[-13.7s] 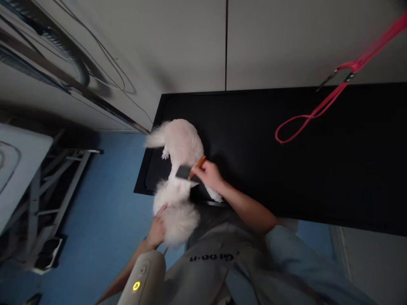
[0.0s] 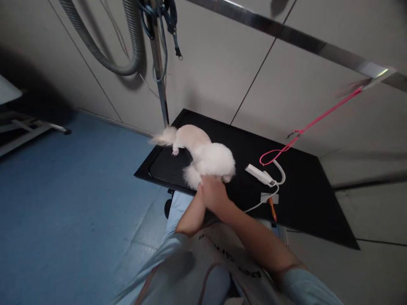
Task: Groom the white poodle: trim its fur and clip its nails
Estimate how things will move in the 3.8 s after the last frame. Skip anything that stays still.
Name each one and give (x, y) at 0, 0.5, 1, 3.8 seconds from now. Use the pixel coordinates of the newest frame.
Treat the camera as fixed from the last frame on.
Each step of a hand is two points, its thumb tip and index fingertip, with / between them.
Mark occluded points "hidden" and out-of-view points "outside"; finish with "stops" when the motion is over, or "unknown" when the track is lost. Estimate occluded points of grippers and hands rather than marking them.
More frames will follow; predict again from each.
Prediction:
metal grooming comb: hidden hidden (206, 175) (242, 166)

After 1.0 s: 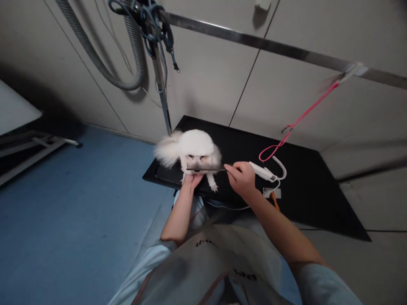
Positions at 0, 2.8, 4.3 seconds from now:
metal grooming comb: (207, 169) (242, 161) (193, 196)
left hand: (191, 156)/(196, 156) (195, 165)/(199, 164) (200, 167)/(204, 166)
right hand: (229, 168)/(224, 166) (235, 173)/(233, 170) (202, 200)/(196, 195)

